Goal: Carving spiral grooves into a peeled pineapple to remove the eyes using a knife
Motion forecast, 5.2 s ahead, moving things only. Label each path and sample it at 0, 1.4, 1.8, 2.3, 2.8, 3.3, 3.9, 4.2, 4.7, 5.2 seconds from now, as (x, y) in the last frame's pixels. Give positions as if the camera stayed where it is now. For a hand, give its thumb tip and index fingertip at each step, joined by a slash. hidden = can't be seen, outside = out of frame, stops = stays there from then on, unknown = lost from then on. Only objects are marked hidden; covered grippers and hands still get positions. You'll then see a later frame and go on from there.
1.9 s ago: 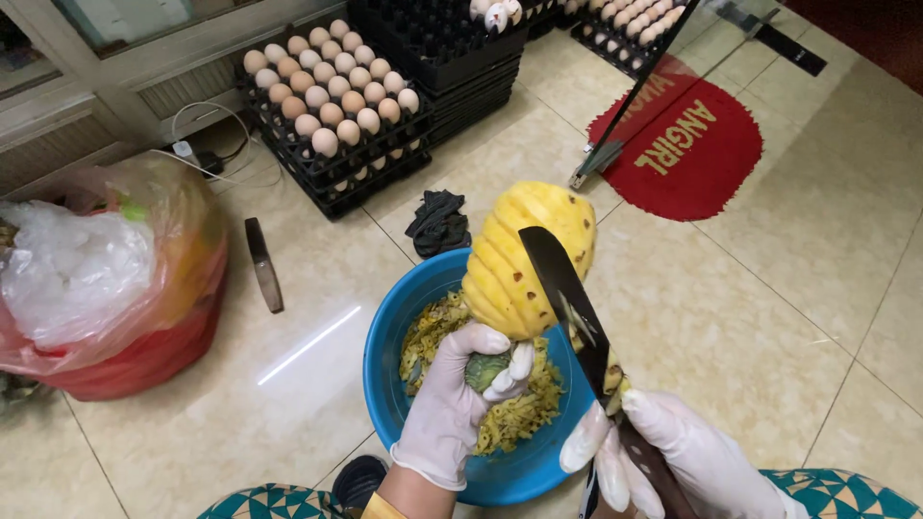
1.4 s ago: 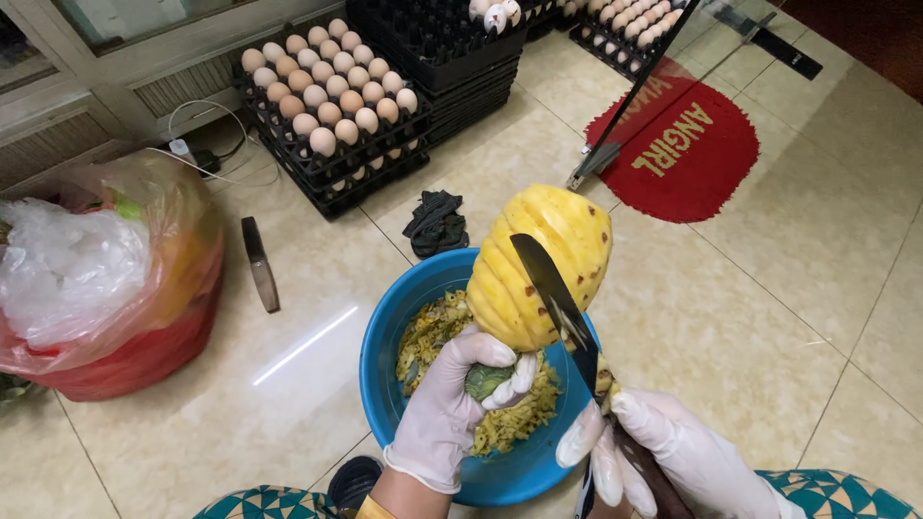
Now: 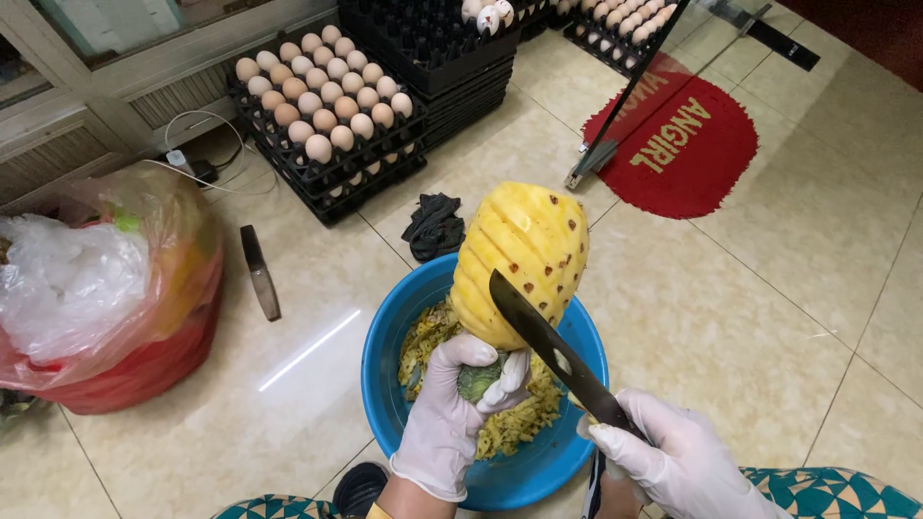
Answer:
peeled yellow pineapple: (521, 265) (528, 256) (534, 259) (524, 259) (549, 268) (546, 267) (565, 275) (575, 284) (475, 246) (478, 248)
large dark knife with wooden handle: (591, 392) (589, 403) (594, 402) (613, 393) (616, 405) (620, 404) (616, 391) (607, 369) (597, 418) (622, 422)
left hand: (490, 355)/(517, 364) (490, 338)/(508, 389) (497, 352)/(514, 400) (495, 340)/(522, 381) (505, 355)/(535, 393) (503, 353)/(529, 395) (523, 365)/(541, 414) (537, 369)/(562, 398) (463, 330)/(496, 337) (459, 337)/(485, 358)
right hand: (594, 427)/(615, 445) (597, 435)/(594, 421) (593, 429)/(600, 430) (632, 418)/(557, 412) (644, 435)/(590, 473) (649, 435)/(595, 476) (637, 423)/(578, 451) (627, 386)/(587, 449) (620, 447)/(610, 487) (638, 447)/(628, 487)

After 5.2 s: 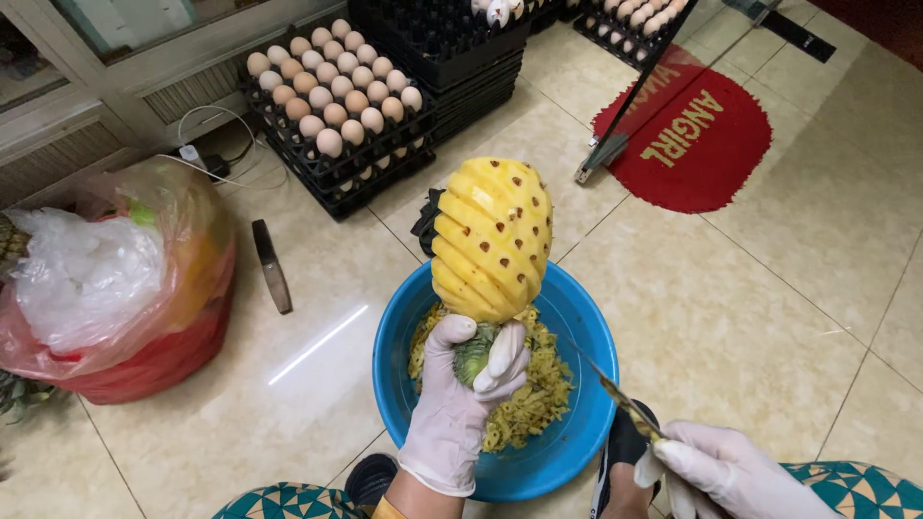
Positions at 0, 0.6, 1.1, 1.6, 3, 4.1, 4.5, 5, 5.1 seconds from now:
peeled yellow pineapple: (492, 239) (534, 255) (542, 259) (547, 265) (591, 291) (561, 276) (561, 279) (589, 282) (571, 275)
large dark knife with wooden handle: (635, 414) (612, 398) (610, 399) (604, 379) (663, 394) (642, 405) (637, 408) (650, 385) (664, 388)
left hand: (474, 327)/(499, 348) (492, 346)/(517, 385) (500, 359)/(526, 402) (523, 366)/(561, 381) (534, 383)/(559, 432) (534, 376)/(579, 359) (535, 384)/(575, 358) (570, 395)/(595, 344) (559, 380)/(587, 351)
right hand: (651, 438)/(641, 478) (615, 428)/(617, 419) (615, 435)/(617, 420) (609, 414)/(599, 422) (692, 421)/(625, 472) (648, 444)/(657, 454) (642, 440)/(636, 438) (666, 447)/(629, 462) (673, 443)/(620, 473)

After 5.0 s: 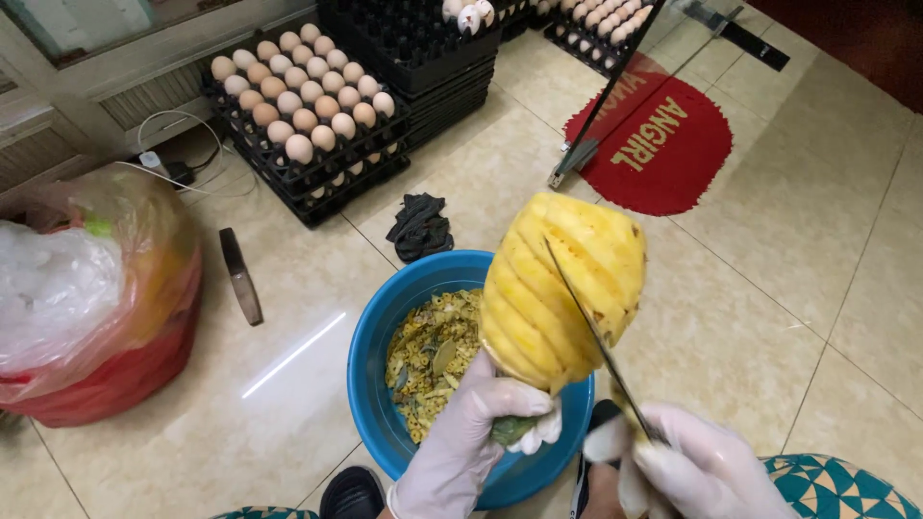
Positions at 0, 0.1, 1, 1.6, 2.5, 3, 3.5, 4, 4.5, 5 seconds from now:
peeled yellow pineapple: (561, 290) (544, 283) (561, 301) (507, 272) (446, 247) (463, 244) (471, 244) (497, 250) stops
large dark knife with wooden handle: (623, 389) (636, 392) (632, 397) (588, 418) (575, 384) (589, 409) (695, 449) (602, 420) (717, 443) (678, 424)
left hand: (545, 404)/(569, 351) (534, 389)/(561, 358) (517, 406)/(572, 384) (511, 374)/(518, 322) (466, 349)/(476, 320) (480, 344)/(490, 317) (489, 346)/(499, 322) (505, 346)/(508, 312) (506, 346)/(516, 316) (509, 354)/(513, 311)
right hand: (639, 451)/(604, 467) (646, 447)/(596, 479) (656, 433)/(597, 458) (630, 474)/(587, 498) (575, 395)/(580, 363) (589, 418)/(573, 390) (692, 465)/(672, 427) (605, 412)/(596, 434) (710, 435)/(713, 452) (701, 450)/(644, 404)

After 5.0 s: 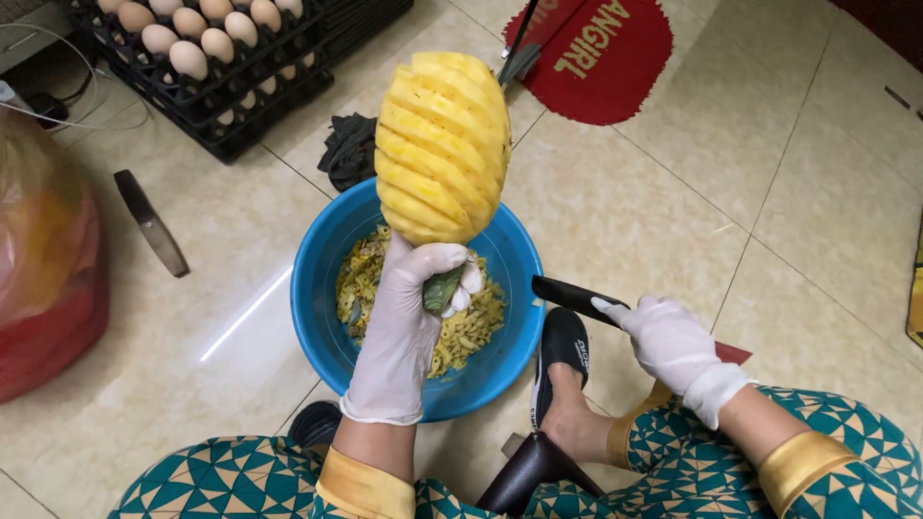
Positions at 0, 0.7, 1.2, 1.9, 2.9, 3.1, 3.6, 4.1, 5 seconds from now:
peeled yellow pineapple: (443, 147) (490, 178) (544, 235) (481, 185) (293, 157) (299, 159) (324, 171) (332, 167) (350, 168)
large dark knife with wooden handle: (627, 316) (570, 256) (583, 151) (595, 144) (505, 315) (527, 312) (515, 330) (457, 290) (460, 290)
left hand: (459, 254)/(460, 213) (471, 287)/(492, 304) (495, 316)/(522, 328) (483, 273)/(331, 134) (340, 249)/(136, 167) (357, 255)/(139, 165) (353, 280)/(208, 161) (348, 266)/(213, 160) (359, 282)/(217, 160)
right hand: (648, 335)/(596, 302) (570, 253)/(554, 262) (574, 205)/(535, 194) (569, 178)/(546, 178) (525, 310)/(453, 348) (538, 316)/(486, 339) (506, 327)/(482, 339) (447, 316)/(479, 322) (447, 313)/(484, 338)

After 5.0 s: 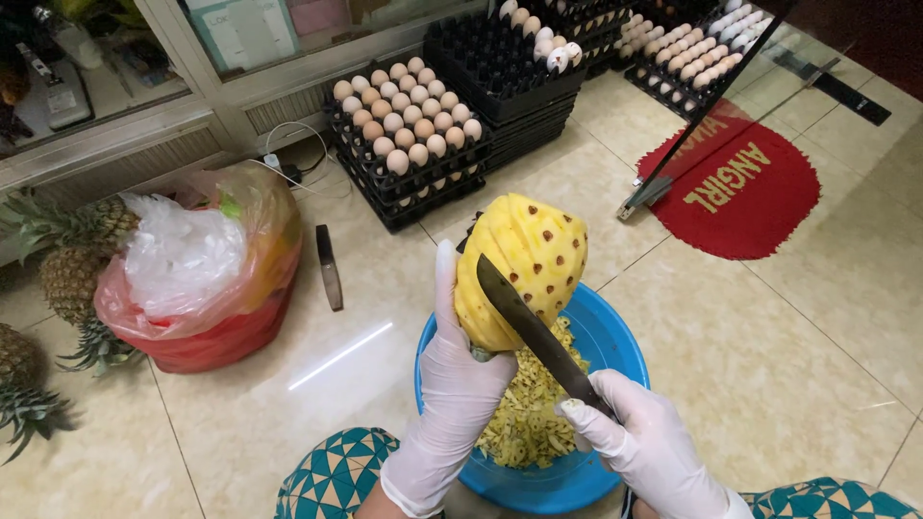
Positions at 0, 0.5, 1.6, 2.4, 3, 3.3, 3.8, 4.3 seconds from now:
peeled yellow pineapple: (519, 271) (544, 290) (541, 293) (553, 298) (556, 296) (530, 282) (529, 281) (545, 291)
large dark knife with wooden handle: (577, 383) (563, 383) (590, 377) (587, 363) (589, 337) (609, 386) (593, 396) (592, 383)
left hand: (503, 354)/(436, 250) (531, 364)/(469, 266) (510, 383)/(483, 258) (521, 376)/(487, 260) (515, 367)/(487, 263) (510, 368)/(470, 258) (513, 372)/(479, 267) (516, 378)/(492, 265)
right hand: (563, 400)/(591, 433) (551, 401)/(560, 405) (603, 382)/(559, 438) (595, 368)/(552, 421) (594, 351)/(552, 400) (608, 407)/(588, 429) (583, 416)/(601, 442) (581, 403)/(581, 420)

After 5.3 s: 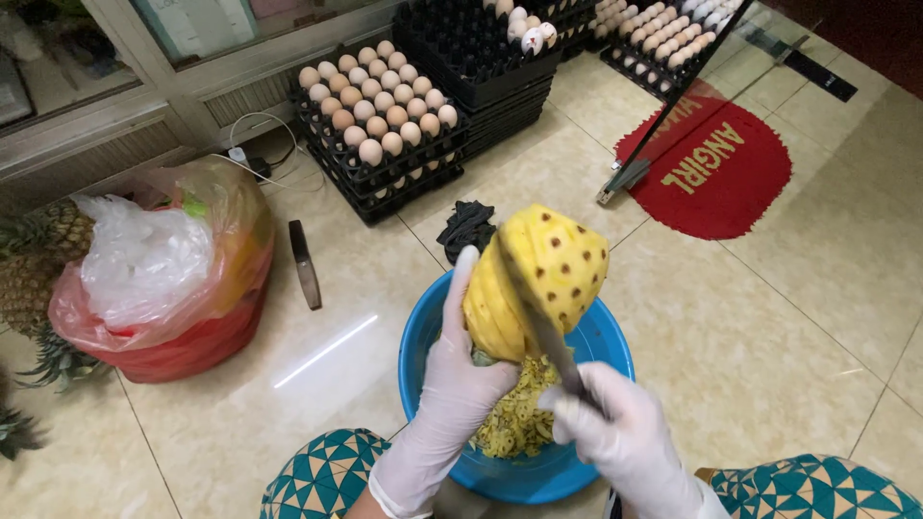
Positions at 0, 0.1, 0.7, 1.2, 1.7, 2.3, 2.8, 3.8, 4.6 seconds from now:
peeled yellow pineapple: (534, 283) (534, 281) (530, 287) (538, 293) (537, 291) (551, 298) (516, 275) (523, 282) (536, 284)
large dark knife with wooden handle: (565, 368) (557, 376) (591, 381) (589, 370) (590, 364) (596, 335) (590, 381) (586, 381) (590, 358)
left hand: (513, 365)/(466, 255) (510, 372)/(474, 255) (499, 383)/(481, 268) (505, 386)/(489, 264) (508, 380)/(481, 258) (511, 367)/(485, 261) (502, 364)/(478, 267) (499, 376)/(476, 264) (511, 364)/(470, 255)
right hand: (559, 400)/(549, 407) (569, 409)/(548, 423) (610, 390)/(561, 444) (607, 379)/(556, 433) (602, 372)/(555, 426) (609, 342)/(561, 396) (584, 401)/(579, 421) (577, 401)/(576, 422) (585, 370)/(562, 396)

